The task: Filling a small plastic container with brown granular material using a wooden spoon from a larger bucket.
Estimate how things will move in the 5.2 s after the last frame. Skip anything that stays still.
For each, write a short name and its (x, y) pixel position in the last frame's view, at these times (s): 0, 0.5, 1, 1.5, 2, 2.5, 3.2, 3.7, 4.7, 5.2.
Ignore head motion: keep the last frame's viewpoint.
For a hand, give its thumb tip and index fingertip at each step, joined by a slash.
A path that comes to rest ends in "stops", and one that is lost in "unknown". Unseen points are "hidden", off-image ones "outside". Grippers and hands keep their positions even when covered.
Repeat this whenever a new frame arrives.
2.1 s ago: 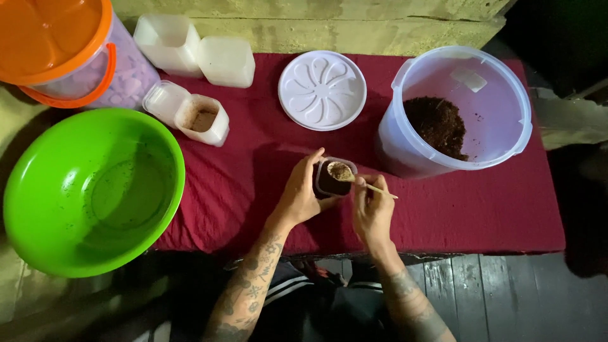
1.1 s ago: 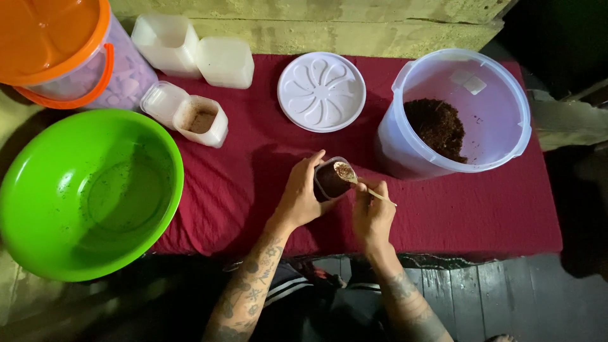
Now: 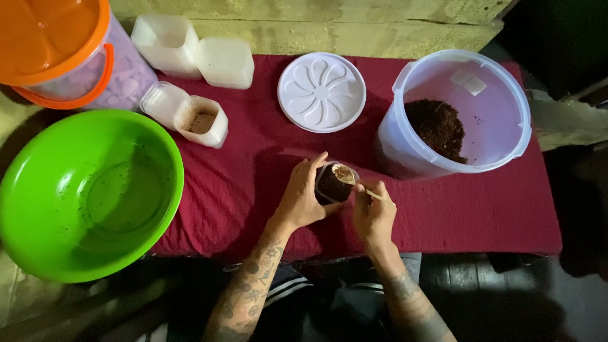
wooden spoon: (361, 187) (356, 184) (353, 184) (364, 190) (358, 177) (352, 181) (348, 189) (350, 186) (361, 189) (366, 192)
left hand: (342, 207)/(327, 151) (343, 206)/(326, 150) (340, 205)/(327, 151) (343, 204)/(327, 153) (331, 207)/(328, 155) (334, 204)/(328, 155) (336, 204)/(316, 158) (337, 204)/(317, 161) stops
right hand: (359, 184)/(360, 186) (354, 181)/(353, 183) (349, 183)/(352, 186) (362, 186)/(361, 193) (361, 177)/(363, 182) (354, 181)/(357, 186) (348, 190)/(347, 191) (351, 186)/(353, 188) (355, 189)/(358, 192) (359, 187)/(365, 195)

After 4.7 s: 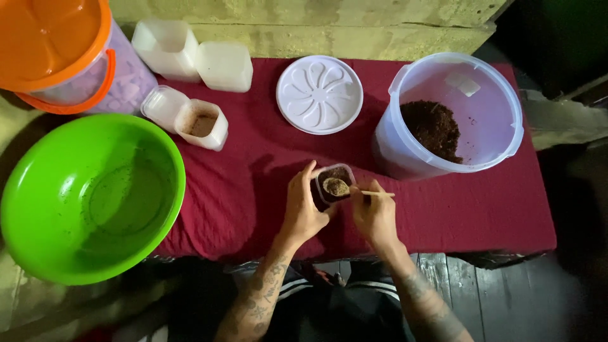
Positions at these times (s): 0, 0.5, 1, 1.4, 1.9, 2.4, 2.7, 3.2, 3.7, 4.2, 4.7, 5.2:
small clear square container: (334, 184) (333, 189) (333, 188) (332, 188) (357, 192) (419, 194) (416, 233) (411, 240) (409, 243) (409, 234) (404, 232) (403, 239)
wooden spoon: (358, 191) (363, 193) (356, 187) (345, 190) (465, 188) (493, 166) (508, 215) (496, 188) (485, 165) (473, 161) (432, 174) (408, 137)
open translucent lavender bucket: (449, 116) (449, 116) (449, 116) (449, 116) (449, 116) (453, 123) (459, 153) (460, 163) (462, 170) (464, 159) (452, 150) (460, 163)
left hand: (336, 208)/(316, 163) (341, 214)/(319, 163) (335, 213)/(315, 163) (320, 215)/(314, 163) (365, 217)/(351, 162) (410, 224)/(443, 152) (407, 260)/(440, 203) (400, 265)/(428, 214) (394, 264)/(428, 216) (396, 259)/(429, 205) (390, 255)/(423, 202) (391, 260)/(425, 212)
right hand: (352, 191)/(355, 194) (356, 189)/(362, 197) (350, 183)/(355, 193) (342, 188)/(345, 192) (465, 185)/(458, 187) (485, 159)/(495, 163) (516, 210)/(498, 205) (488, 171)/(479, 175) (491, 168)/(479, 167) (473, 164)/(459, 157) (442, 178)/(427, 180) (424, 150)/(410, 152)

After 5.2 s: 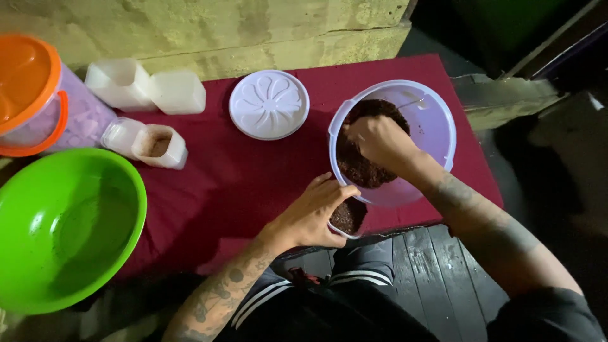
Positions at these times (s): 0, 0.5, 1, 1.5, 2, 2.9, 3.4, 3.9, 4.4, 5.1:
small clear square container: (348, 217) (350, 218) (348, 219) (350, 218) (347, 215) (358, 182) (307, 195) (281, 195) (285, 191) (280, 189)
wooden spoon: (346, 128) (366, 134) (392, 142) (375, 139) (371, 147) (441, 135) (377, 191) (301, 194) (301, 202) (318, 195)
open translucent lavender bucket: (392, 143) (397, 147) (396, 151) (397, 148) (394, 145) (361, 106) (357, 101) stops
left hand: (343, 238)/(361, 188) (347, 239)/(362, 192) (343, 237)/(358, 193) (345, 238)/(362, 190) (343, 234)/(358, 187) (364, 209)/(356, 146) (321, 217)/(296, 160) (294, 211)/(268, 166) (298, 208)/(270, 165) (290, 212)/(262, 166)
right hand: (361, 137)/(351, 141) (359, 133)/(354, 138) (388, 145)/(375, 138) (370, 138)/(367, 137) (366, 146)/(361, 145) (447, 126)/(432, 130) (381, 189)/(377, 187) (309, 203)/(296, 200) (306, 204)/(295, 200) (319, 202)/(313, 193)

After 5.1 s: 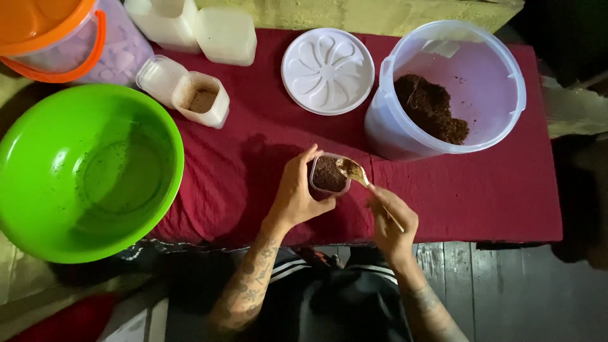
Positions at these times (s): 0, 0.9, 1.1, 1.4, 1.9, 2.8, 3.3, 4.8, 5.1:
wooden spoon: (371, 191) (350, 193) (351, 186) (357, 182) (353, 186) (353, 181) (353, 183) (350, 176) (360, 173)
right hand: (369, 198)/(367, 188) (345, 195)/(343, 190) (349, 188)/(349, 188) (355, 179)/(352, 181) (355, 182)/(351, 184) (353, 183)/(352, 183) (351, 181)/(348, 181) (353, 172)/(350, 176) (365, 169)/(357, 174)

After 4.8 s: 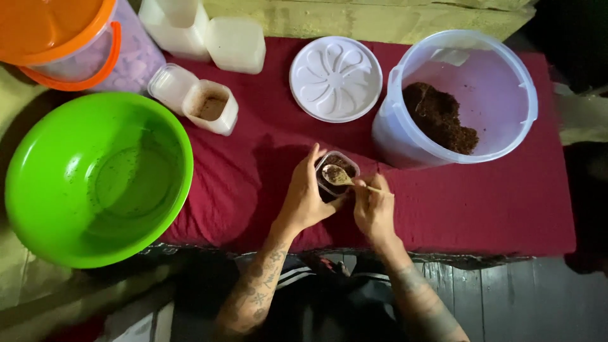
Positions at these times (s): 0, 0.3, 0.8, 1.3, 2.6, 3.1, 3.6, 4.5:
wooden spoon: (357, 183) (367, 181) (367, 184) (365, 182) (363, 173) (357, 169) (361, 178) (394, 193)
left hand: (342, 200)/(317, 144) (343, 199)/(321, 146) (344, 197)/(320, 149) (331, 200)/(324, 148) (342, 196)/(325, 152) (340, 197)/(319, 150) (340, 201)/(321, 150) (347, 195)/(326, 152)
right hand: (360, 179)/(358, 183) (373, 177)/(365, 181) (370, 179)/(361, 181) (365, 175)/(363, 182) (368, 171)/(359, 177) (359, 164)/(355, 171) (364, 178)/(364, 184) (401, 195)/(395, 188)

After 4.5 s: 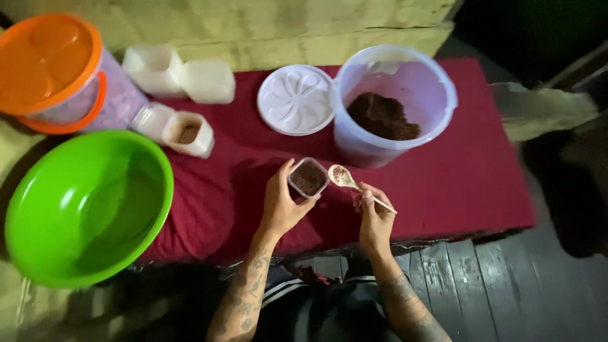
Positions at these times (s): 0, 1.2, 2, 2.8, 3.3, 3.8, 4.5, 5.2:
small clear square container: (308, 179) (369, 171) (373, 226) (381, 222) (383, 227) (382, 228) (381, 170) (313, 186)
wooden spoon: (361, 190) (434, 230) (440, 164) (434, 176) (429, 169) (421, 165) (456, 149) (359, 187)
open translucent lavender bucket: (392, 103) (389, 102) (406, 144) (413, 137) (419, 143) (422, 148) (401, 105) (398, 106)
left hand: (317, 197)/(292, 160) (385, 201)/(377, 146) (380, 245)/(383, 205) (391, 242)/(394, 200) (391, 249)/(396, 207) (386, 247)/(395, 207) (394, 195)/(383, 149) (329, 204)/(306, 168)
right hand: (367, 191)/(361, 185) (446, 234)/(435, 227) (437, 166)/(435, 166) (433, 178)/(430, 172) (429, 173)/(425, 164) (423, 168)/(419, 164) (470, 143)/(466, 149) (360, 189)/(355, 180)

